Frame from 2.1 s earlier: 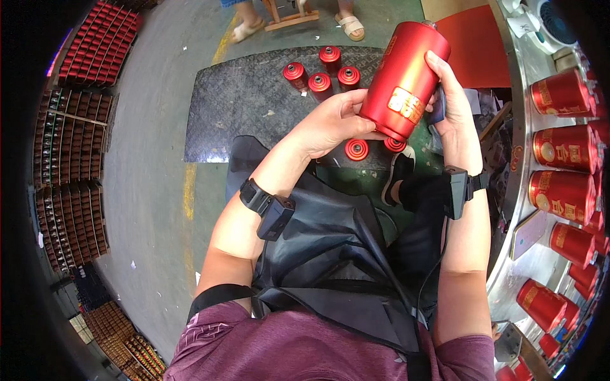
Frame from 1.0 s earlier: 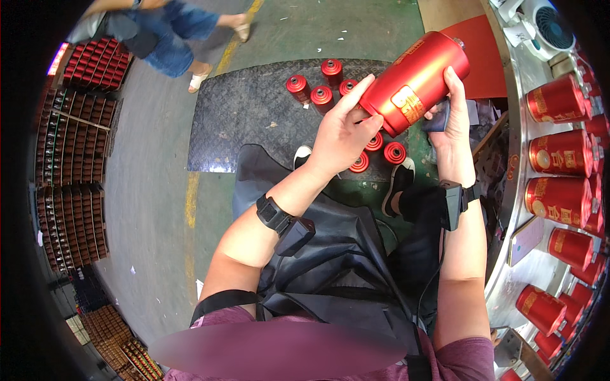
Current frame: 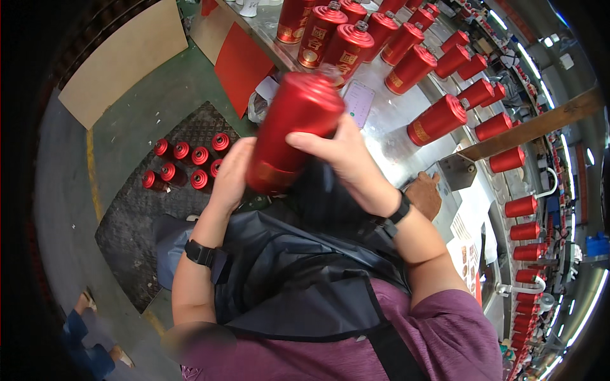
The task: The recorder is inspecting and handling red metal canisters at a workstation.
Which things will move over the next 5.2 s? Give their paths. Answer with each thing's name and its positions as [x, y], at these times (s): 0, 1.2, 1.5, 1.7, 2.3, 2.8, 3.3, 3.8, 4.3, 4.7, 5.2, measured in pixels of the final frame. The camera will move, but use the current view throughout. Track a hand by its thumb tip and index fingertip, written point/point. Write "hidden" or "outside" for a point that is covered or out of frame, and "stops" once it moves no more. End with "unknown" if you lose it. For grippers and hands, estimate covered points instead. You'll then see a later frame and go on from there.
red metal canister with gold labels: [294, 131] [421, 136] [377, 128] [366, 125] [354, 125] [414, 145] [432, 142] [399, 180] hidden hidden hidden
red metal canister with gold labels: [154, 181] [154, 181] [154, 181] [154, 181] [154, 181] [154, 181] [154, 181] [154, 181] [154, 181] [154, 182] [129, 172]
dark blue scraper card: hidden [441, 173] [407, 164] [397, 161] [394, 164] hidden hidden hidden hidden [164, 173] [156, 133]
left hand: [247, 145]/[263, 138] [296, 165]/[288, 126] [348, 184]/[330, 125] [332, 173]/[326, 124] [340, 180]/[315, 123] [325, 185]/[330, 169] [289, 234]/[274, 233] [288, 231]/[270, 225] [205, 230]/[199, 232] [204, 246]/[204, 244] [131, 218]/[106, 221]
right hand: [291, 141]/[298, 98] [443, 128]/[437, 129] [409, 111]/[402, 118] [398, 108]/[394, 114] [397, 108]/[385, 113] [426, 146]/[433, 137] [447, 148]/[452, 136] [380, 200]/[387, 189] [164, 162]/[164, 141] [148, 178]/[147, 167] [129, 127]/[135, 133]

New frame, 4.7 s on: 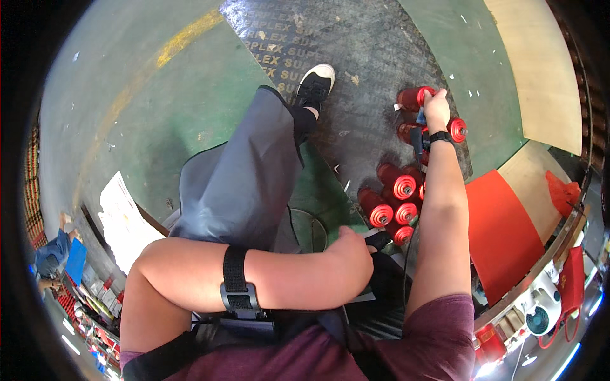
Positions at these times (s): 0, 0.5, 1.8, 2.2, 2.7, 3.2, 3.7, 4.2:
red metal canister with gold labels: [416, 98] [489, 191] [509, 308] [511, 312] [513, 299] stops
dark blue scraper card: [421, 117] [495, 265] [470, 318] [471, 319] [470, 310] [476, 312] stops
left hand: [339, 278]/[339, 268] [438, 216]/[472, 143] [498, 289]/[498, 271] [473, 309]/[512, 267] [466, 303]/[511, 252] [482, 299]/[489, 267] [470, 305]/[511, 252] [480, 283]/[507, 247]
right hand: [424, 91]/[437, 93] [530, 231]/[517, 230] [518, 316]/[512, 290] [520, 319]/[516, 292] [525, 304]/[515, 277] [524, 317]/[519, 278] [529, 312]/[521, 280] [527, 312]/[519, 288]

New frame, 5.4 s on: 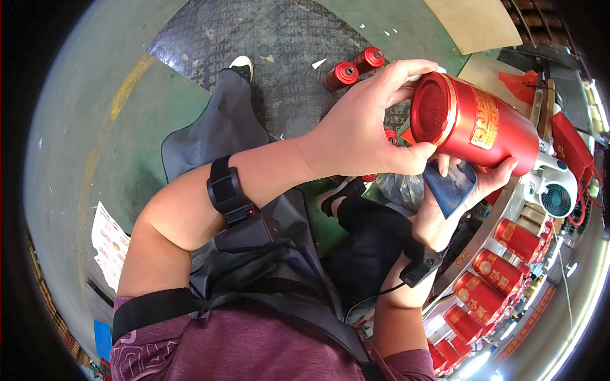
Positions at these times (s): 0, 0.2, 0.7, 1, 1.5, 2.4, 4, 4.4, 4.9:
red metal canister with gold labels: [474, 124] [476, 126] [486, 138] [487, 141] [473, 131] [483, 142] [409, 100] [395, 91] [388, 84]
thin-framed eyeglasses: hidden hidden hidden hidden hidden hidden hidden [544, 297] [589, 223]
left hand: [424, 148]/[438, 70] [425, 147]/[437, 68] [431, 147]/[442, 80] [428, 145]/[442, 82] [418, 154]/[452, 84] [427, 161]/[458, 95] [368, 117]/[383, 104] [366, 99]/[375, 96] [365, 87]/[368, 89]
right hand: [524, 163]/[492, 118] [520, 172]/[491, 122] [516, 189]/[500, 133] [516, 195]/[505, 122] [518, 175]/[484, 123] [515, 199]/[491, 118] unknown

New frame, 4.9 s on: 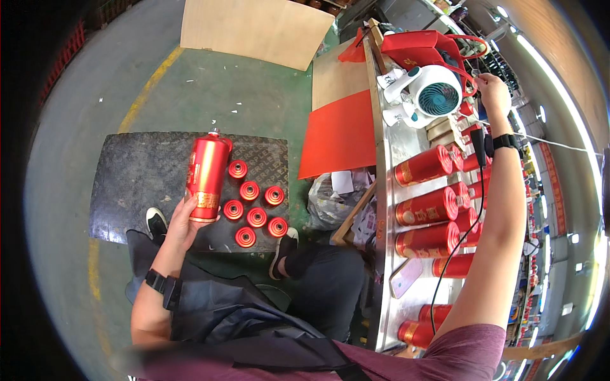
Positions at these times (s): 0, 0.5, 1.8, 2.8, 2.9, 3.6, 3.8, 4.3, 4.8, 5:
red metal canister with gold labels: [208, 178] [222, 187] [196, 112] [276, 144] [278, 144] [267, 150] stops
dark blue scraper card: hidden hidden [227, 181] [290, 202] [291, 202] [286, 204] [283, 205] [294, 205] stops
thin-framed eyeglasses: [476, 78] [466, 67] hidden hidden hidden hidden hidden hidden hidden hidden
left hand: [192, 196]/[204, 189] [207, 201]/[211, 193] [198, 171]/[154, 113] [236, 172]/[237, 138] [237, 172]/[239, 139] [236, 180]/[238, 149] [237, 183]/[234, 150] [245, 196]/[234, 155] [244, 196]/[223, 148] [243, 196]/[224, 149]
right hand: [476, 79]/[478, 77] [472, 66]/[475, 68] [214, 125]/[219, 114] [313, 147]/[286, 143] [315, 148]/[287, 144] [297, 145]/[279, 148] [291, 145]/[274, 148] [314, 147]/[285, 145] [305, 148]/[281, 143] [308, 150]/[283, 143]

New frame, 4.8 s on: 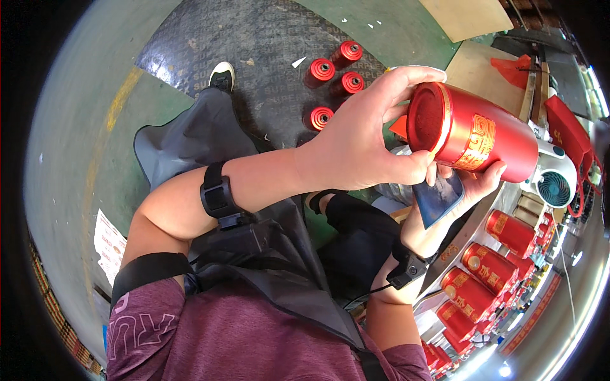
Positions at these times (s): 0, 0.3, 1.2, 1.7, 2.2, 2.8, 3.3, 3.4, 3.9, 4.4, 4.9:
red metal canister with gold labels: [473, 131] [472, 132] [478, 143] [481, 149] [484, 149] [484, 151] [484, 151] [481, 153] [485, 153] [484, 152] [489, 160]
left hand: [421, 157]/[441, 79] [421, 155]/[435, 80] [425, 158]/[449, 84] [432, 157]/[453, 82] [432, 138]/[449, 84] [429, 144]/[448, 86] [428, 137]/[447, 88] [428, 137]/[449, 88] [430, 139]/[450, 87] [429, 149]/[451, 98] [437, 158]/[459, 98]
right hand: [508, 167]/[478, 128] [505, 169]/[478, 129] [507, 204]/[486, 132] [501, 204]/[479, 135] [501, 204]/[479, 133] [505, 207]/[482, 138] [500, 208]/[480, 137] unknown

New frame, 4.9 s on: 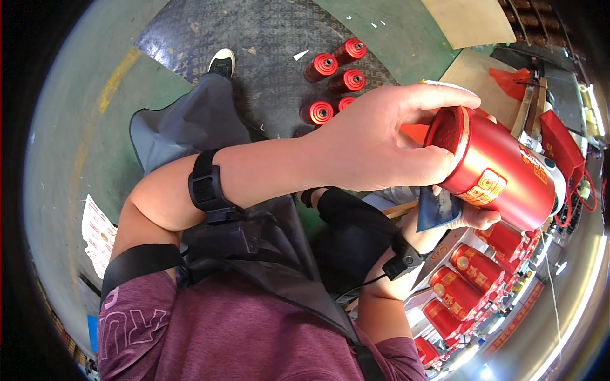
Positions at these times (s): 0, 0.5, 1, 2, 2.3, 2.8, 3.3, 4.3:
left hand: [449, 162]/[469, 108] [445, 163]/[465, 108] [446, 160]/[461, 110] [436, 166]/[469, 106] [434, 163]/[468, 104] [438, 164]/[471, 108] [441, 183]/[471, 113] [445, 159]/[456, 96]
right hand: [502, 221]/[494, 141] [503, 219]/[491, 139] [501, 217]/[488, 141] [502, 212]/[489, 139] [502, 214]/[489, 142] [502, 230]/[490, 138] [501, 219]/[486, 142] [514, 204]/[496, 159]

